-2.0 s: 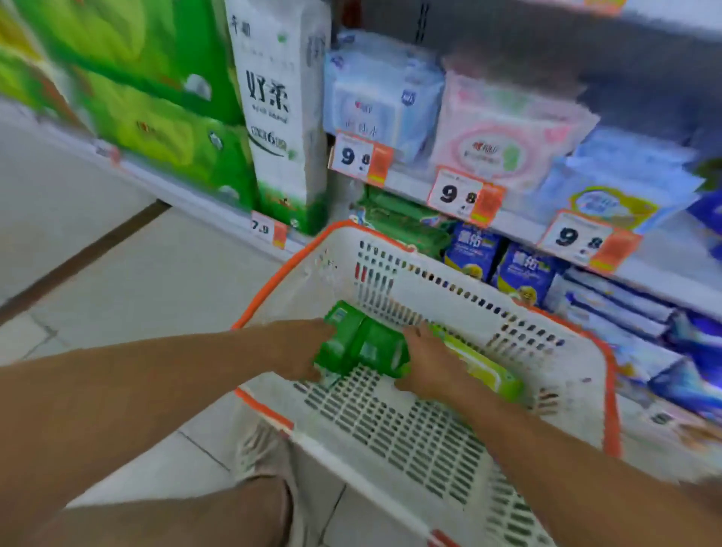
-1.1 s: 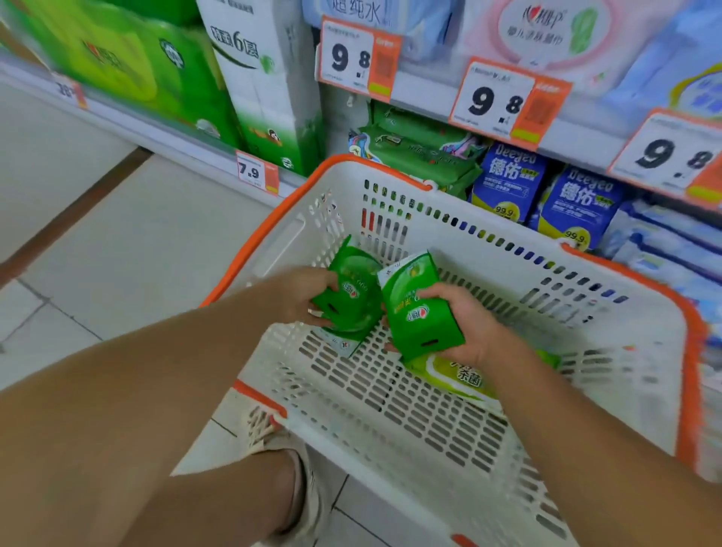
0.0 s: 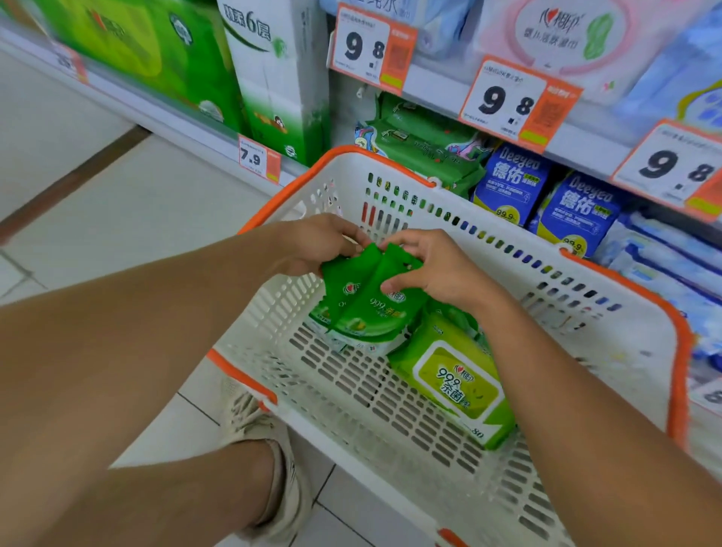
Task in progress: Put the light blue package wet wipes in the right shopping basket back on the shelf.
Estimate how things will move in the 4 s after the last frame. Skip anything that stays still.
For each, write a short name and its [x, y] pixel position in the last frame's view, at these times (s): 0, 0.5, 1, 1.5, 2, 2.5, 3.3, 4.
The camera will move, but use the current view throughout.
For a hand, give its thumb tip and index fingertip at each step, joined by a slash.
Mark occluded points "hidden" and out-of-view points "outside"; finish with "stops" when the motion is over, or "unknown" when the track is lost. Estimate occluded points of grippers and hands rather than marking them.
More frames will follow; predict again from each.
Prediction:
small green wipes pouch: [344, 284] [353, 251] [331, 176] [303, 77] hidden hidden hidden hidden
small green wipes pouch: [382, 302] [373, 292] [364, 215] [352, 143] outside hidden hidden hidden
small green wipes pouch: [332, 334] [332, 334] [330, 307] [389, 289] hidden hidden hidden hidden
left hand: [355, 251]/[368, 257] [372, 289]/[365, 240] [358, 221]/[362, 193] [363, 138]/[351, 113] unknown
right hand: [378, 291]/[376, 251] [389, 266]/[388, 254] [319, 342]/[349, 276] [389, 299]/[374, 225] unknown

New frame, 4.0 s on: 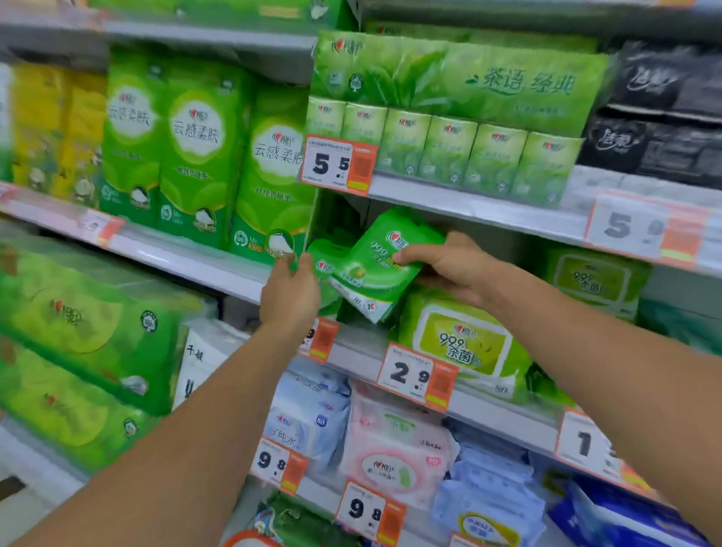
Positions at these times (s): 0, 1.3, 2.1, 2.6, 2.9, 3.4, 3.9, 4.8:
small green wipes pouch: [381, 265] [386, 281] hidden hidden hidden hidden hidden [465, 290]
small green wipes pouch: hidden hidden outside outside outside outside outside [492, 449]
small green wipes pouch: hidden hidden hidden outside outside outside outside [476, 464]
left hand: [307, 253]/[300, 257] [337, 308]/[322, 267] unknown
right hand: [392, 262]/[399, 246] [375, 287]/[397, 245] outside outside outside outside outside [468, 458]/[444, 430]

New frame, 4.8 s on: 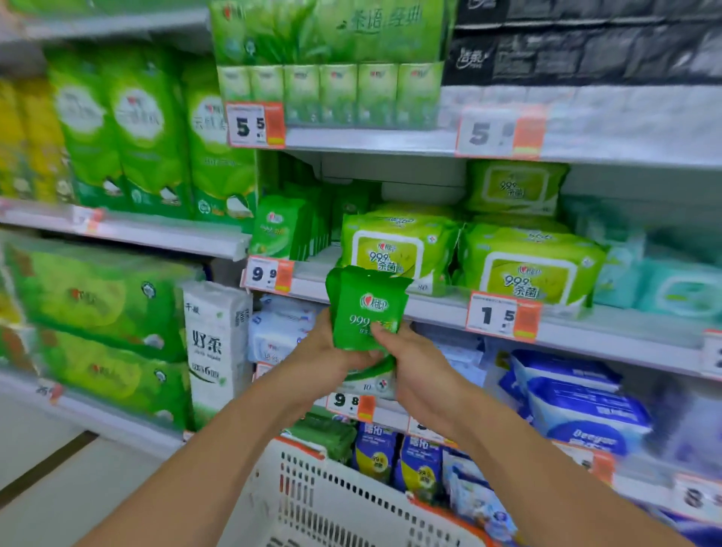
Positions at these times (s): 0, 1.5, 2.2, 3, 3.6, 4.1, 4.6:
small green wipes pouch: [370, 329] [343, 222] [345, 215] [347, 206] stops
large lime-green wipes pack with lid: hidden hidden outside [456, 345] [556, 204] [520, 194] [525, 196]
left hand: [382, 360]/[365, 313] [291, 260]/[289, 238] outside [444, 338]/[415, 282] [534, 205]/[502, 185] [503, 189]/[478, 176] [500, 194]/[474, 196]
right hand: [366, 327]/[353, 314] [341, 212]/[360, 182] outside [463, 360]/[478, 336] [584, 219]/[600, 195] [540, 197]/[556, 188] [551, 196]/[561, 212]

